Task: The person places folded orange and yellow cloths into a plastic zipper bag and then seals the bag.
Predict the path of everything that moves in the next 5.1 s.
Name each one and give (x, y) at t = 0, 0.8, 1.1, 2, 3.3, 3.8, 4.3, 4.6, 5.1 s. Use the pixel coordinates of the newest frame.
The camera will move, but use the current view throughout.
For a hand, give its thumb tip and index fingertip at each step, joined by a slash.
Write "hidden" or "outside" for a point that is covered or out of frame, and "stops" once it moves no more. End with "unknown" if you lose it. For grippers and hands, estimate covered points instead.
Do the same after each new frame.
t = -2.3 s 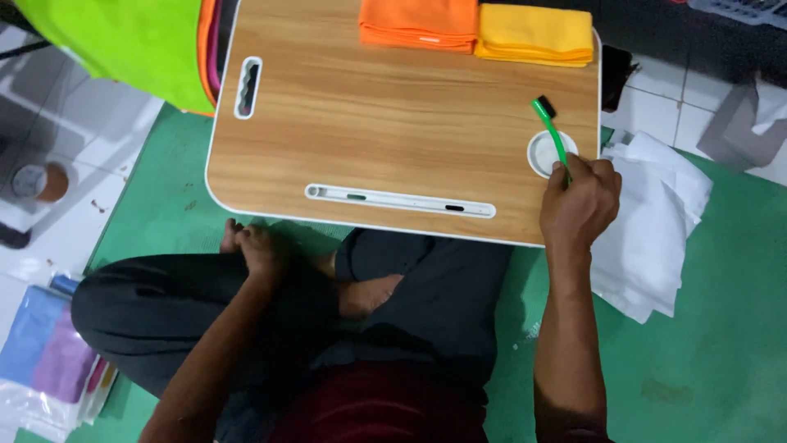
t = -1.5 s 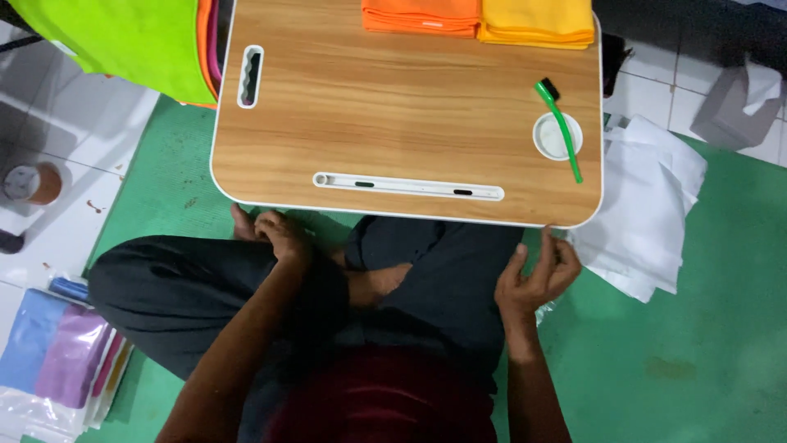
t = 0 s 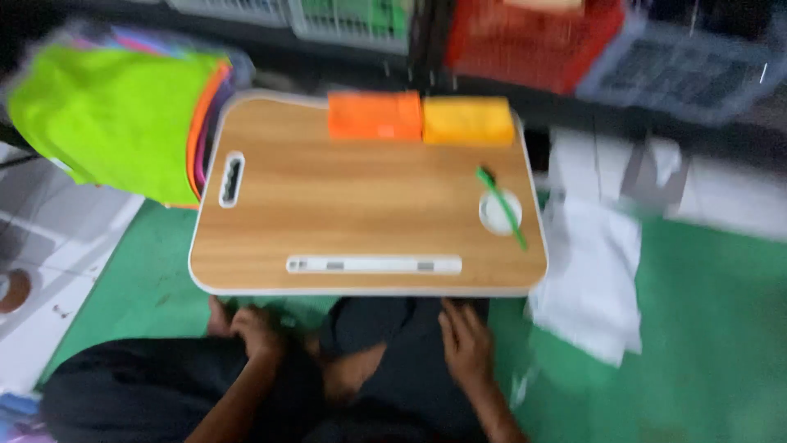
white plastic zipper bag: (588, 281) (588, 281) (588, 281) (588, 281) (588, 281) (587, 272) (637, 274) (608, 255) (361, 205)
left hand: (260, 322)/(244, 315) (271, 327)/(254, 324) (267, 329)/(256, 332) (270, 330)/(261, 331) (536, 353)/(536, 337) (544, 299)/(527, 262) (572, 307)/(569, 296) (548, 298)/(547, 271) (320, 245)/(321, 244)
right hand: (442, 318)/(444, 299) (446, 320)/(446, 300) (448, 320)/(447, 301) (447, 318)/(448, 302) (614, 312)/(629, 309) (613, 322)/(632, 323) (678, 344)/(685, 345) (676, 343)/(690, 352) (418, 302)/(417, 283)

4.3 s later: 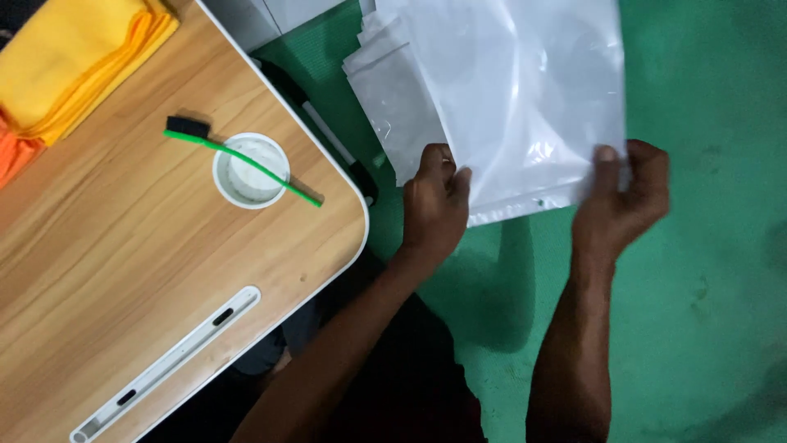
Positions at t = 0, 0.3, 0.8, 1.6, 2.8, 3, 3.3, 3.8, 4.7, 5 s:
white plastic zipper bag: (519, 92) (421, 146) outside outside outside outside outside outside outside outside
left hand: (465, 177)/(455, 165) (385, 246)/(367, 203) (15, 401)/(24, 390) outside outside outside outside outside/(1, 415) outside outside
right hand: (607, 150)/(615, 149) (593, 179)/(614, 184) (214, 369)/(199, 343) outside outside outside (76, 420)/(71, 423) outside/(69, 438) outside outside

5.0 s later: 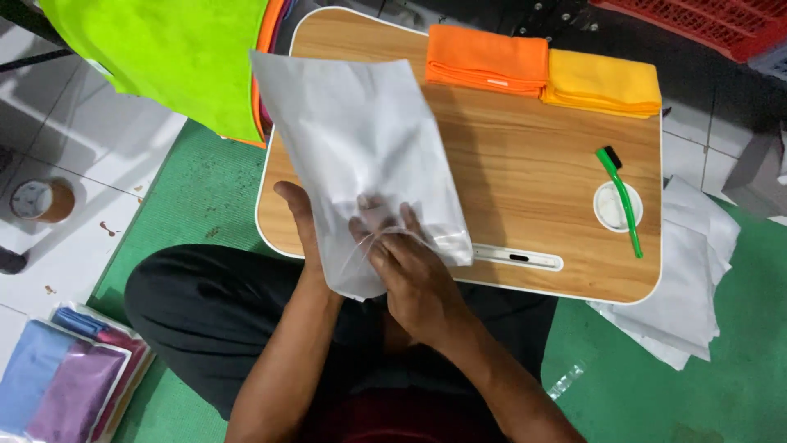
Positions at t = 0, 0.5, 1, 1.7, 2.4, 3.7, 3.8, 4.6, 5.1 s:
white plastic zipper bag: (366, 166) (383, 151) (354, 154) (354, 139) (391, 188) (404, 198) (407, 203) (399, 225) (398, 220)
left hand: (270, 192)/(339, 161) (278, 176)/(351, 152) (259, 181)/(347, 153) (299, 190)/(342, 171) (373, 224)/(381, 219) (395, 262)/(394, 239) (362, 238)/(385, 233) (324, 141)/(358, 110) (322, 157)/(353, 121)
right hand: (378, 258)/(356, 252) (365, 277)/(340, 239) (346, 249)/(328, 207) (378, 269)/(370, 218) (380, 253)/(368, 189) (393, 194)/(391, 141) (395, 197)/(395, 134) (369, 203)/(390, 153) (366, 193)/(407, 142)

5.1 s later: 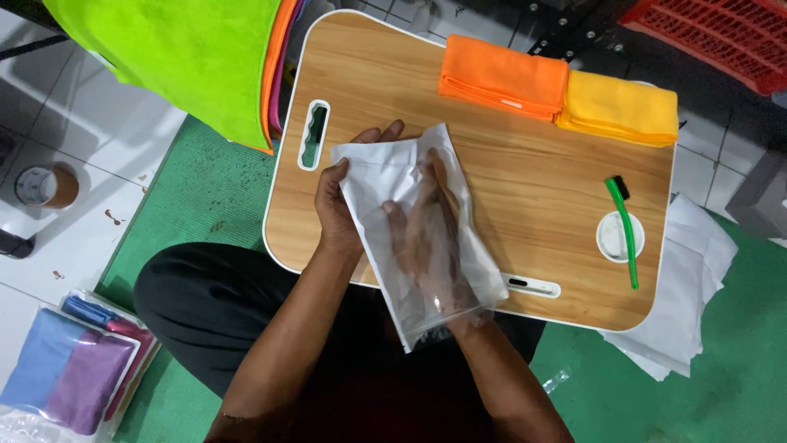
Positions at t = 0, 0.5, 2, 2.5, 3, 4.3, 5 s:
white plastic zipper bag: (418, 231) (425, 227) (423, 234) (439, 227) (432, 236) (400, 213) (383, 180)
left hand: (343, 167)/(376, 128) (338, 168)/(370, 131) (331, 153)/(371, 136) (342, 158)/(387, 158) (337, 145)/(414, 144) (335, 105)/(362, 115) (287, 128)/(213, 98)
right hand: (386, 202)/(429, 150) (385, 218)/(416, 143) (366, 239)/(385, 180) (386, 245)/(377, 178) (396, 229)/(361, 180) (390, 294)/(354, 267) (495, 231)/(485, 213)

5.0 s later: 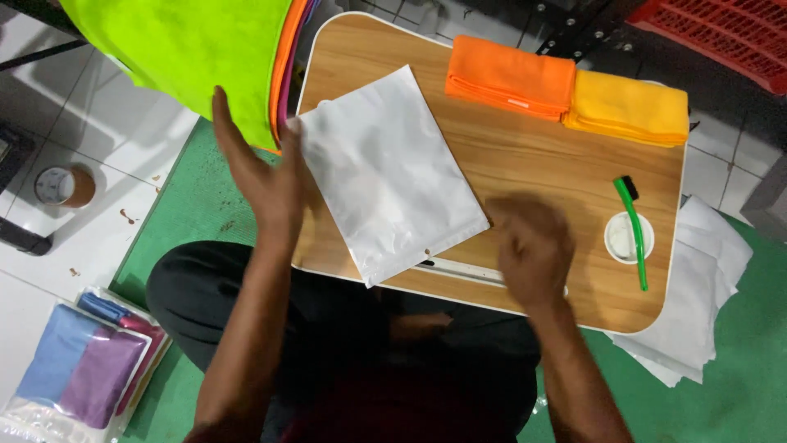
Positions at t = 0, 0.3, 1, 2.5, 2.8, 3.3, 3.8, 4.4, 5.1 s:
white plastic zipper bag: (389, 176) (388, 168) (377, 163) (375, 171) (377, 171) (379, 169) (378, 168) (385, 180) (395, 185)
folded orange cloth: (510, 78) (503, 71) (517, 84) (418, 334) (462, 327) (465, 323) (466, 316) (489, 309) (502, 302)
left hand: (293, 124)/(220, 94) (422, 258)/(425, 223) (429, 233)/(408, 167) (395, 307)/(402, 294) (388, 294)/(387, 265) (390, 272)/(393, 250) (389, 255)/(389, 256) (418, 264)/(409, 269) (436, 266)/(427, 268)
right hand: (502, 227)/(491, 208) (537, 73)/(526, 36) (531, 88)/(546, 69) (431, 322)/(430, 305) (475, 308)/(471, 286) (478, 299)/(471, 279) (479, 287)/(469, 272) (505, 284)/(505, 282) (530, 291)/(534, 274)

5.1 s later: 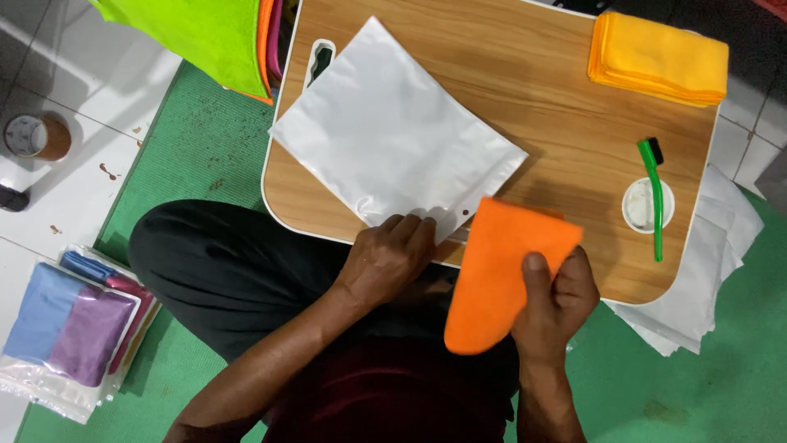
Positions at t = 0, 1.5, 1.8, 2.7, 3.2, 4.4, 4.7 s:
white plastic zipper bag: (393, 141) (440, 128) (441, 114) (436, 138) (440, 138) (436, 124) (432, 128)
folded orange cloth: (504, 271) (472, 276) (456, 258) (420, 274) (426, 264) (423, 224) (424, 222)
left hand: (434, 231)/(425, 233) (442, 235)/(443, 229) (436, 232)/(439, 225) (412, 232)/(409, 206) (424, 240)/(422, 210) (417, 201)/(422, 186) (412, 198)/(422, 189)
right hand: (533, 260)/(538, 243) (479, 235)/(483, 260) (468, 222)/(472, 244) (436, 238)/(433, 254) (455, 230)/(448, 239) (412, 267)/(425, 206) (405, 267)/(435, 203)

